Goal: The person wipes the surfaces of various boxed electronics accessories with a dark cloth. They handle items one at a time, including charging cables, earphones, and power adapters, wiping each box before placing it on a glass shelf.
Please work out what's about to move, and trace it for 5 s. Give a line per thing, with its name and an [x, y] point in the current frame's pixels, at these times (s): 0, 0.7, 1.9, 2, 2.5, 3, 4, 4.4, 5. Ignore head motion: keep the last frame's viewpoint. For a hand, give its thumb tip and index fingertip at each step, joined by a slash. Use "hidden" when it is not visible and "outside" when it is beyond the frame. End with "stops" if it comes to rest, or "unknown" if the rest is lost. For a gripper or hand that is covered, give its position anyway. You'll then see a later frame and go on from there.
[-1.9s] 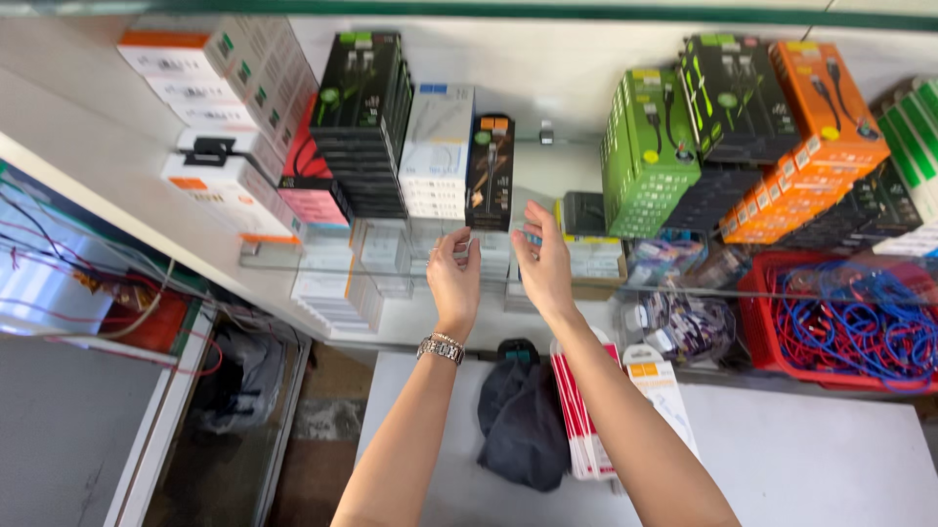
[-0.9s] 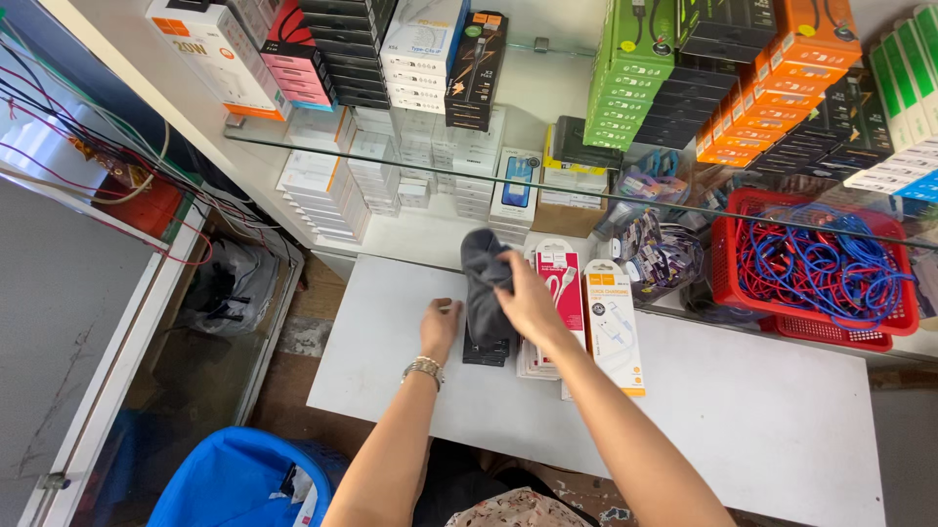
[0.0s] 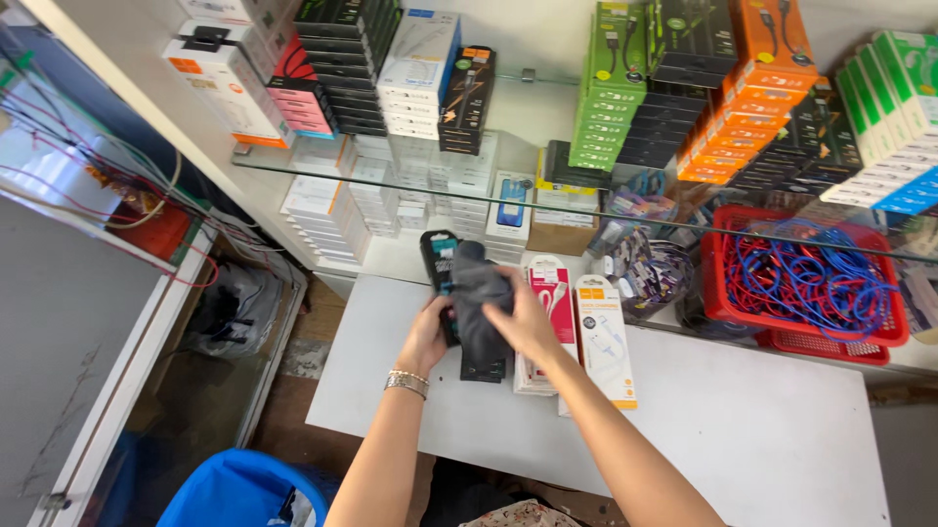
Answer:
dark grey cloth: [478, 300] [484, 227] [464, 300] [465, 317] [481, 354] [481, 354] [481, 354] [476, 359] [492, 282]
black and teal data cable box: [443, 278] [416, 252] [379, 279] [364, 282] [437, 235] [464, 101] [467, 80] stops
left hand: [446, 294]/[457, 293] [434, 275]/[415, 243] [380, 281]/[371, 270] [370, 287]/[358, 277] [430, 260]/[409, 227] [444, 153]/[435, 130] [435, 219]/[437, 215] [465, 333]/[445, 327] [467, 259]/[473, 256]
right hand: [484, 307]/[491, 269] [488, 228]/[500, 199] [452, 287]/[458, 255] [457, 314]/[461, 281] [465, 285]/[463, 262] [477, 146]/[494, 124] [481, 198]/[501, 178] [455, 303]/[468, 290] [492, 282]/[509, 245]

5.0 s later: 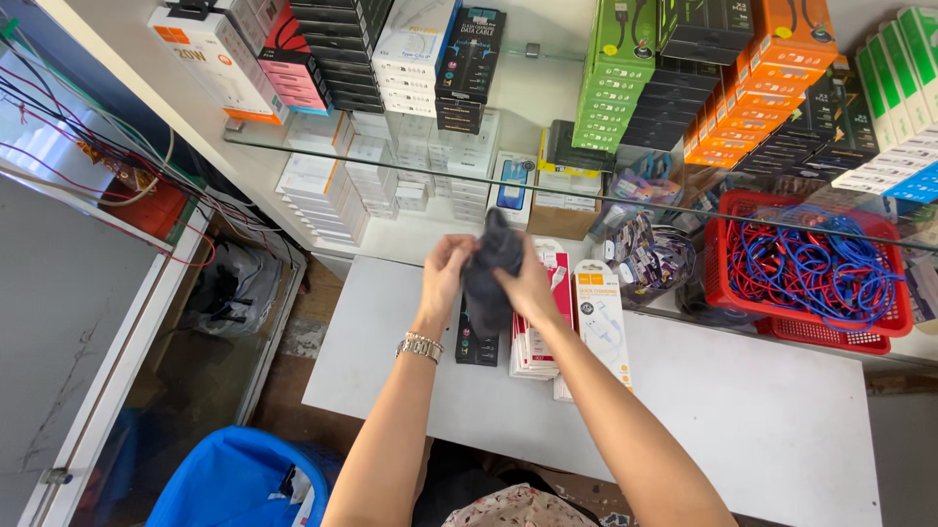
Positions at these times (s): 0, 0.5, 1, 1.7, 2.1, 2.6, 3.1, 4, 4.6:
dark grey cloth: [491, 271] [524, 257] [449, 257] [462, 220] [486, 204] [453, 320] [470, 352] stops
black and teal data cable box: [478, 337] [479, 309] [436, 210] [435, 276] [443, 272] [354, 268] [421, 245] [467, 58] [467, 54]
left hand: [465, 247]/[472, 244] [495, 333]/[457, 317] [424, 249]/[460, 245] [447, 285]/[447, 277] [449, 279]/[449, 262] [340, 255]/[341, 246] [410, 234]/[399, 215] [443, 112]/[435, 92] [422, 170]/[422, 164]
right hand: [491, 270]/[509, 233] [520, 254]/[541, 225] [448, 277]/[466, 232] [460, 220]/[482, 191] [480, 208]/[503, 182] [449, 309]/[465, 286] [451, 291]/[445, 269] [478, 111]/[500, 86] [503, 162]/[521, 145]

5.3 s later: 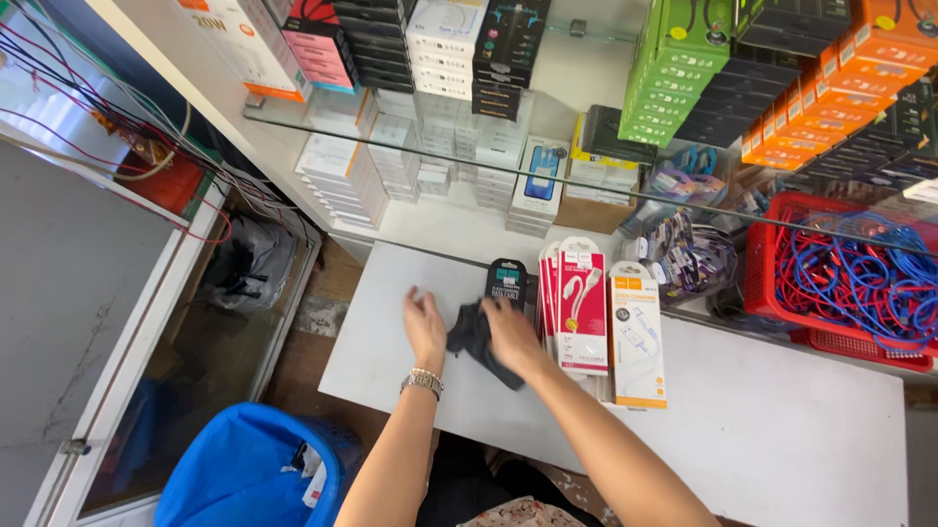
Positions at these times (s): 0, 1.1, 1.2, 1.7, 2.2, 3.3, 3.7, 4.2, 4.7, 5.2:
dark grey cloth: [481, 340] [467, 271] [479, 266] [504, 235] [492, 234] [484, 339] stops
black and teal data cable box: [507, 290] [435, 228] [439, 266] [456, 284] [425, 294] outside outside outside [584, 75] [590, 23]
stack of black and orange cable boxes: [495, 102] [495, 102] [495, 102] [495, 102] [495, 102] [495, 102] [495, 102] [502, 38] [520, 37] [512, 52]
left hand: [427, 292]/[414, 285] [435, 262]/[455, 251] [447, 266]/[462, 265] [463, 306]/[463, 270] [434, 308]/[430, 272] [497, 78]/[480, 62] [484, 71]/[474, 70] [525, 118]/[472, 78] [532, 111]/[474, 70] [528, 116]/[469, 84]
right hand: [494, 333]/[481, 309] [466, 291]/[480, 251] [479, 268]/[494, 236] [488, 231]/[504, 207] [487, 249]/[506, 221] [537, 58]/[564, 40] [535, 46]/[548, 60] [569, 66]/[572, 70] [581, 129]/[607, 126] [555, 85]/[567, 73]

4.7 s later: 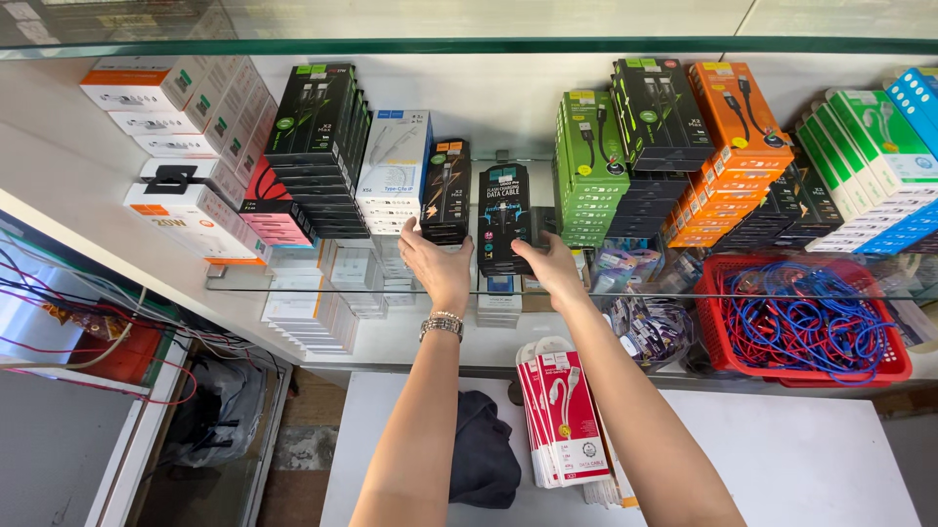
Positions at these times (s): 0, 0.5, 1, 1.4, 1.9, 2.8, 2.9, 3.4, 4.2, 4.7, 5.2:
black and teal data cable box: [504, 218] [496, 196] [496, 196] hidden hidden hidden hidden hidden hidden hidden hidden
stack of black and orange cable boxes: [446, 189] [441, 199] [451, 181] [500, 189] [503, 191] [443, 170] stops
left hand: [470, 240]/[412, 218] [468, 244]/[411, 226] [442, 218]/[431, 215] [490, 228]/[476, 228] [473, 207]/[503, 210] [430, 244]/[439, 238] [419, 224]/[442, 217] [417, 186]/[445, 179] [508, 322]/[512, 316] [527, 374]/[521, 367] [530, 376]/[520, 365]
right hand: [516, 244]/[538, 233] [484, 218]/[492, 204] [474, 201]/[479, 194] [509, 217]/[526, 193] [537, 205]/[515, 216] [457, 196]/[455, 204] [456, 190]/[456, 201] [497, 184]/[488, 204] [573, 308]/[559, 308] [570, 359]/[572, 341] [555, 363]/[550, 338]

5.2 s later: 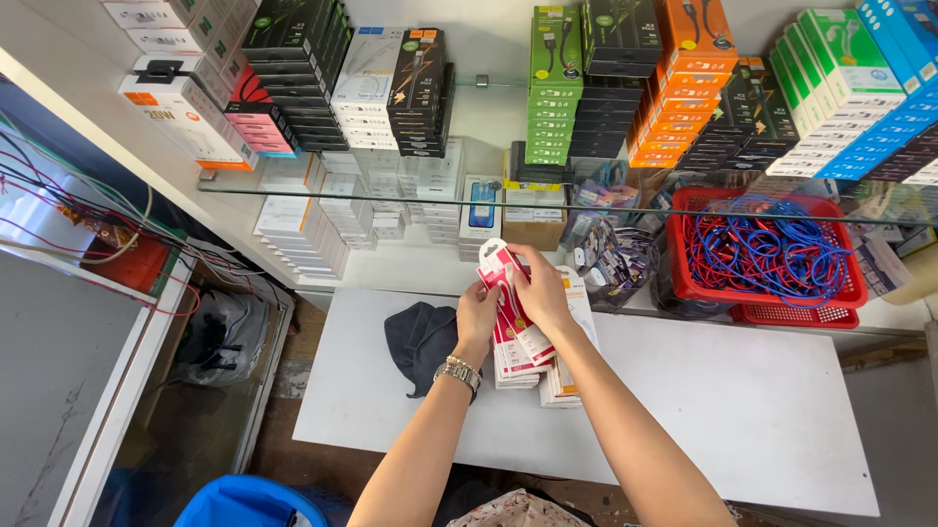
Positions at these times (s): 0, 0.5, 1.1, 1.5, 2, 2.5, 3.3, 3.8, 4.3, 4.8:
dark grey cloth: [422, 344] [422, 344] [438, 355] [374, 286] [452, 243] [486, 253] [454, 311] [440, 363] stops
red and white cable box: [514, 303] [398, 289] [392, 318] [397, 308] [406, 289] [438, 299] [378, 299] [415, 248] [465, 131] [464, 106]
left hand: [495, 288]/[489, 281] [385, 279]/[403, 275] [403, 322]/[405, 317] [377, 283]/[403, 273] [415, 274]/[432, 280] [442, 289]/[451, 301] [354, 284]/[378, 272] [424, 252]/[407, 233] [456, 191]/[451, 176] [475, 191]/[465, 162]
right hand: [514, 269]/[512, 247] [446, 280]/[448, 265] [435, 331]/[430, 309] [390, 287]/[383, 257] [464, 242]/[462, 229] [492, 235]/[492, 230] [449, 302]/[460, 287] [449, 298]/[448, 283] [485, 185]/[499, 163] [488, 158]/[499, 137]

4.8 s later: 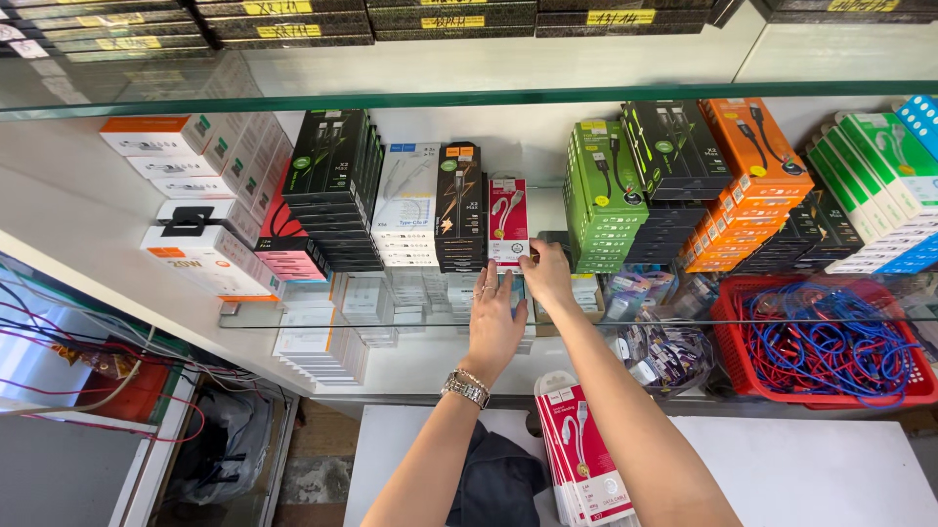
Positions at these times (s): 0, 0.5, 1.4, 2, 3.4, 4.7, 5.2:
dark grey cloth: [500, 480] [500, 480] [500, 480] [500, 480] [471, 421] outside outside
red and white cable box: [580, 445] [580, 445] [578, 438] [481, 467] [464, 521] [435, 456] [507, 322]
left hand: [520, 303]/[507, 272] [522, 303]/[512, 271] [556, 405]/[540, 395] [436, 410]/[454, 404] [426, 399]/[453, 412] [350, 412]/[403, 393] [490, 366]/[480, 340]
right hand: [523, 258]/[532, 235] [520, 254]/[531, 230] [585, 389]/[585, 388] [496, 400]/[494, 389] [466, 403]/[471, 373] [480, 451]/[464, 438] [523, 358]/[522, 333]

